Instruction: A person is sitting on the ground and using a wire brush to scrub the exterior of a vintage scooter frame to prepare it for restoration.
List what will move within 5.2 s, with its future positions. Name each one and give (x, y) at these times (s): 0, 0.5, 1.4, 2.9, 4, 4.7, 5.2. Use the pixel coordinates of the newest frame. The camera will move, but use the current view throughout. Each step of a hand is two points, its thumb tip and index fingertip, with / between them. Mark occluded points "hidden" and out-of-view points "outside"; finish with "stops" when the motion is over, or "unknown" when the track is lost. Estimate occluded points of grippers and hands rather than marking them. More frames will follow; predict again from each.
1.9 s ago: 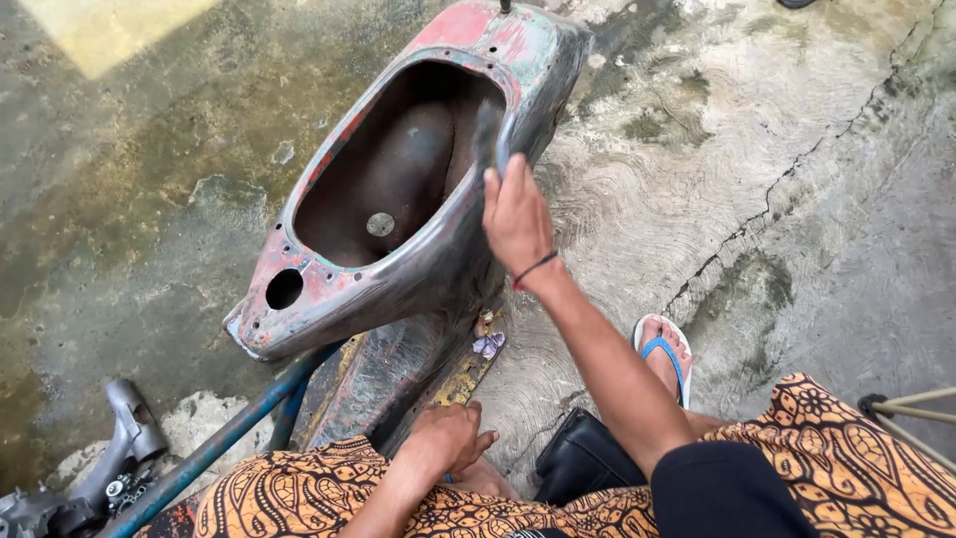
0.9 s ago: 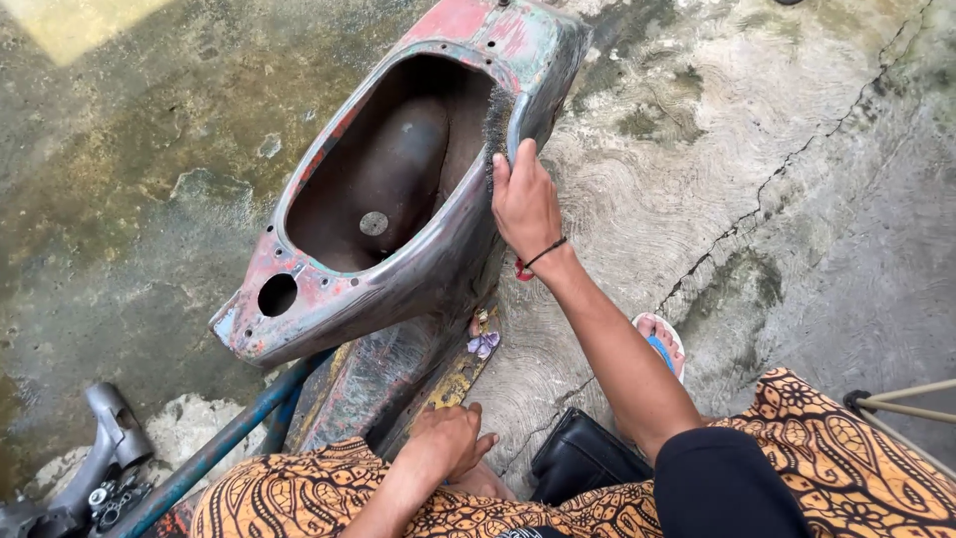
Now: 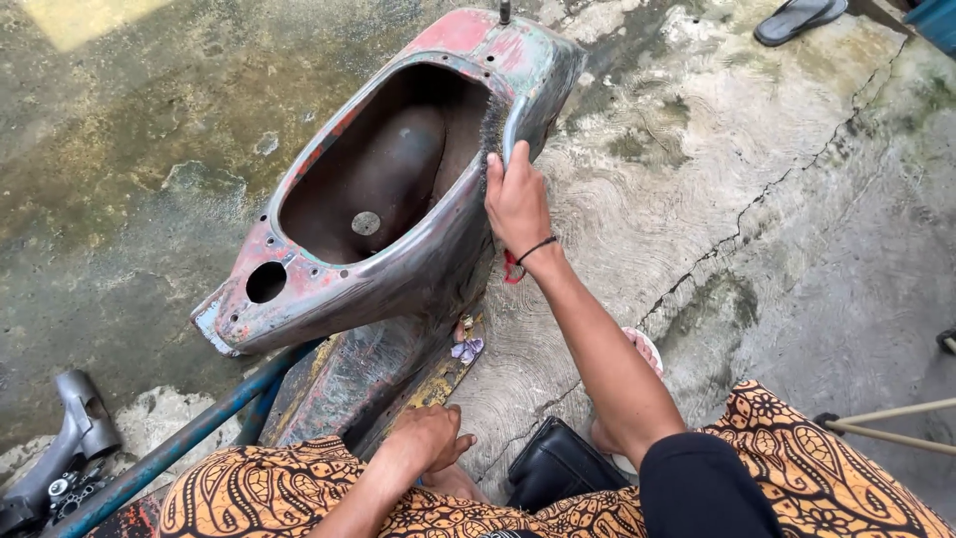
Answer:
wire brush with red handle: (506, 172) (504, 193) (491, 198) (444, 225) (464, 254) (510, 202) (511, 200)
right hand: (494, 156)/(503, 170) (491, 171)/(493, 186) (479, 184)/(484, 199) (431, 220)/(445, 230) (449, 248)/(458, 245) (504, 176)/(503, 189) (506, 176)/(505, 189)

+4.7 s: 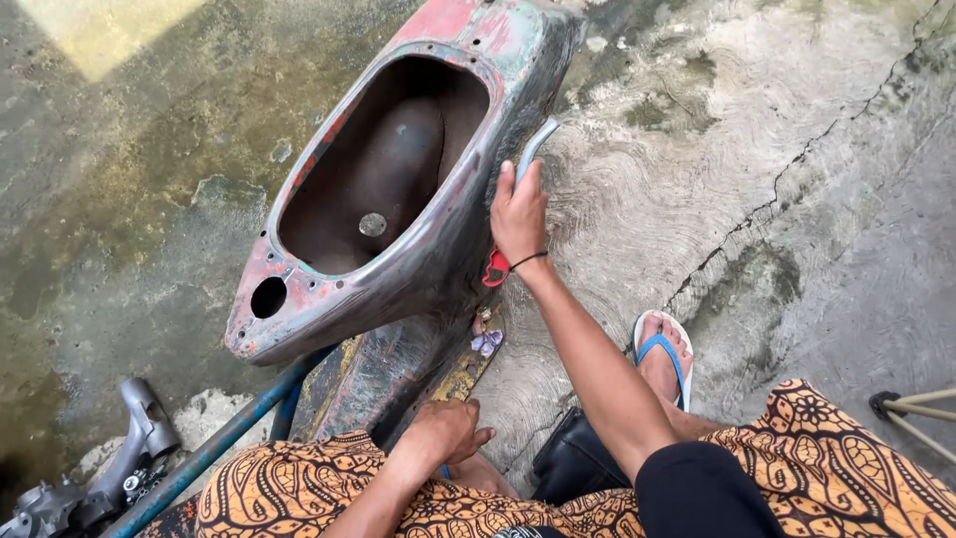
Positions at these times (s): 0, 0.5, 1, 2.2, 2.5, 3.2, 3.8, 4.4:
wire brush with red handle: (517, 190) (517, 188) (509, 186) (492, 220) (483, 211) (511, 205) (482, 234) (472, 254)
right hand: (507, 163)/(510, 176) (508, 164)/(511, 177) (495, 168)/(504, 178) (479, 195)/(479, 202) (471, 190)/(474, 199) (502, 178)/(500, 184) (470, 214)/(469, 219) (456, 246)/(472, 240)

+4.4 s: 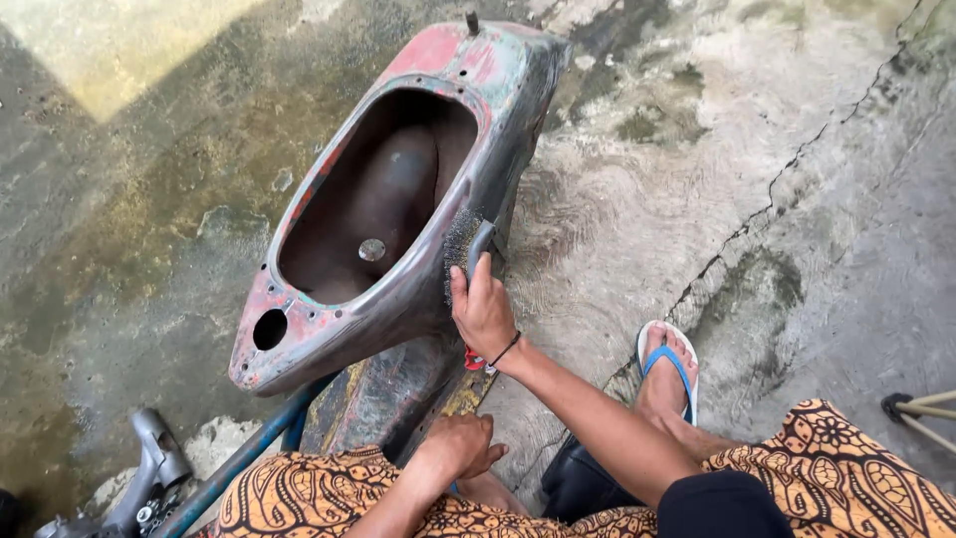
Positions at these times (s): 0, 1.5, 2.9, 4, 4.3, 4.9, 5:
wire brush with red handle: (472, 279) (504, 239) (509, 209) (487, 252) (476, 252) (481, 257) (463, 319)
left hand: (503, 448)/(475, 433) (501, 451)/(473, 437) (499, 457)/(471, 449) (497, 460)/(471, 446) (507, 465)/(479, 458) outside/(319, 528) outside
right hand: (456, 273)/(472, 266) (492, 217)/(494, 225) (502, 177)/(505, 187) (473, 220)/(476, 221) (458, 227)/(464, 230) (467, 234)/(468, 237) (444, 302)/(448, 280)

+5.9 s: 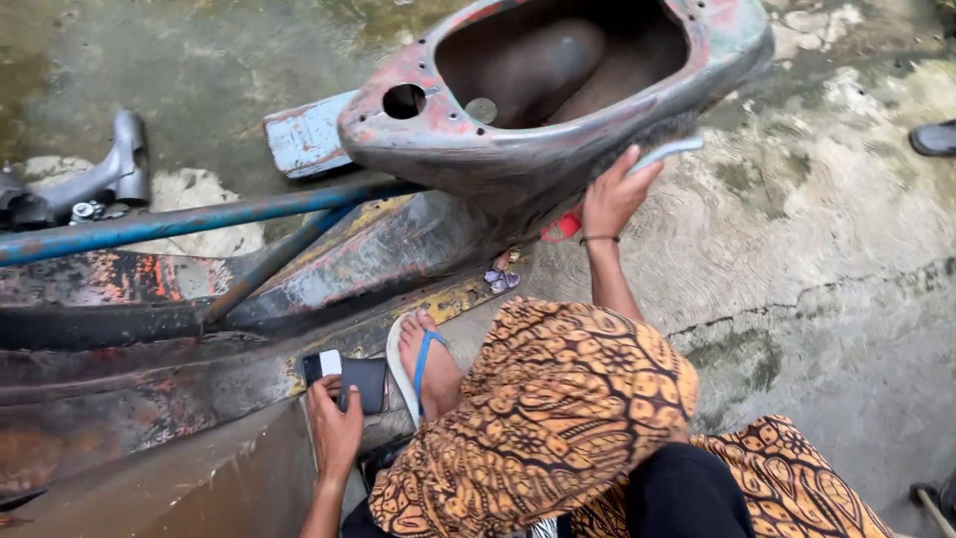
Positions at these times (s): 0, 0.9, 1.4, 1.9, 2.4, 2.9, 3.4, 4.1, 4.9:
wire brush with red handle: (624, 178) (626, 173) (590, 192) (554, 180) (615, 177) (633, 184) (629, 192) (672, 172) (625, 195)
black smartphone: (324, 377) (324, 373) (332, 385) (361, 424) (334, 377) (467, 267) (540, 232) (557, 213) (568, 229)
left hand: (353, 392)/(339, 381) (348, 392)/(321, 374) (347, 386)/(319, 374) (372, 414)/(345, 429) (330, 364)/(313, 367) (406, 242)/(473, 211) (515, 205)/(555, 182) (498, 151)/(595, 168) (513, 171)/(602, 192)
right hand: (634, 150)/(629, 160) (633, 149)/(634, 150) (595, 173)/(624, 171) (553, 149)/(550, 154) (615, 152)/(609, 159) (631, 162)/(627, 162) (628, 173)/(626, 176) (679, 143)/(672, 150) (613, 174)/(624, 173)

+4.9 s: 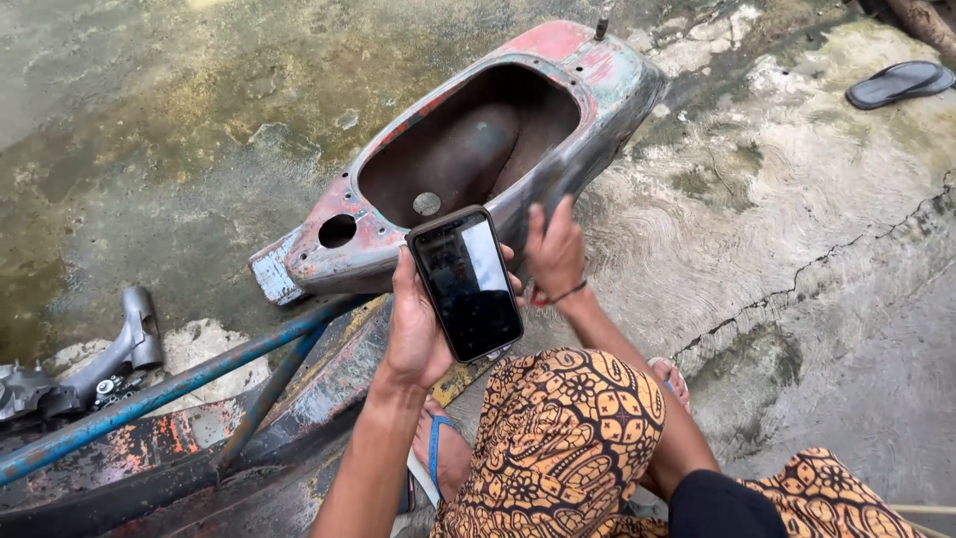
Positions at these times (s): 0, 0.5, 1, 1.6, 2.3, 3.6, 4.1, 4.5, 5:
wire brush with red handle: (551, 221) (553, 213) (558, 210) (593, 181) (545, 213) (576, 185) (604, 211) (550, 238) (542, 222)
black smartphone: (465, 284) (472, 279) (476, 288) (438, 326) (382, 489) hidden hidden hidden hidden
left hand: (396, 248)/(487, 242) (399, 242)/(495, 236) (405, 254)/(499, 248) (364, 294)/(455, 279) (387, 495)/(379, 490) (246, 427)/(241, 412) unknown
right hand: (530, 207)/(546, 201) (528, 197)/(554, 189) (531, 201)/(554, 191) (580, 161)/(590, 158) (537, 205)/(544, 212) (562, 167)/(563, 178) (511, 208)/(513, 214) (500, 209)/(501, 212) (531, 206)/(531, 209)

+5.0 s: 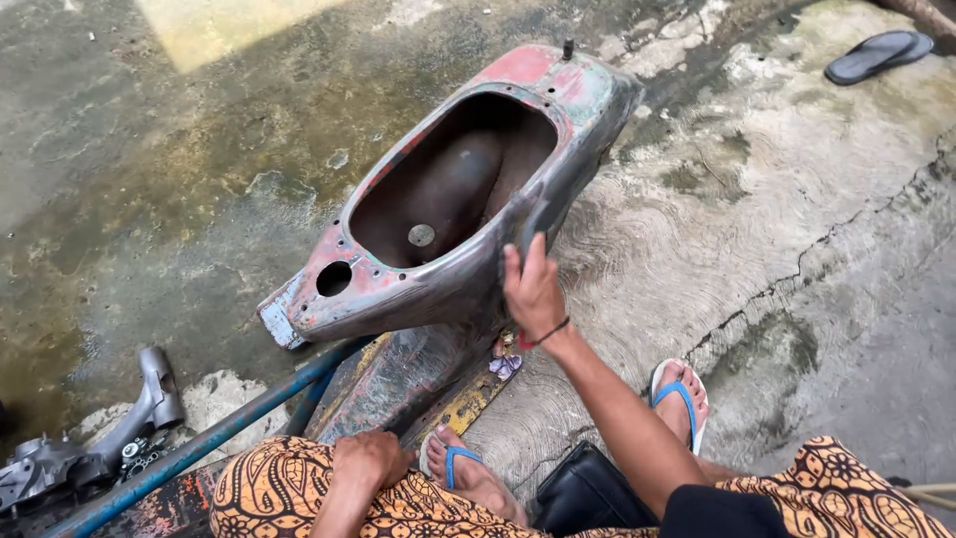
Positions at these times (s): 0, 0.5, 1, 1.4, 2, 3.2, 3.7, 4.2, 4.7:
wire brush with red handle: (529, 260) (509, 277) (516, 276) (562, 240) (534, 259) (486, 289) (493, 278) (529, 266) (537, 257)
left hand: (414, 453)/(380, 476) (424, 486)/(403, 490) (438, 478)/(429, 484) (443, 474)/(434, 468) (287, 305)/(291, 328) (316, 303)/(305, 293) stops
right hand: (515, 246)/(517, 248) (502, 261)/(508, 267) (503, 258)/(518, 255) (548, 227)/(550, 236) (525, 244)/(528, 251) (475, 281)/(496, 261) (487, 270)/(500, 260) (518, 248)/(527, 243) (518, 239)/(538, 231)

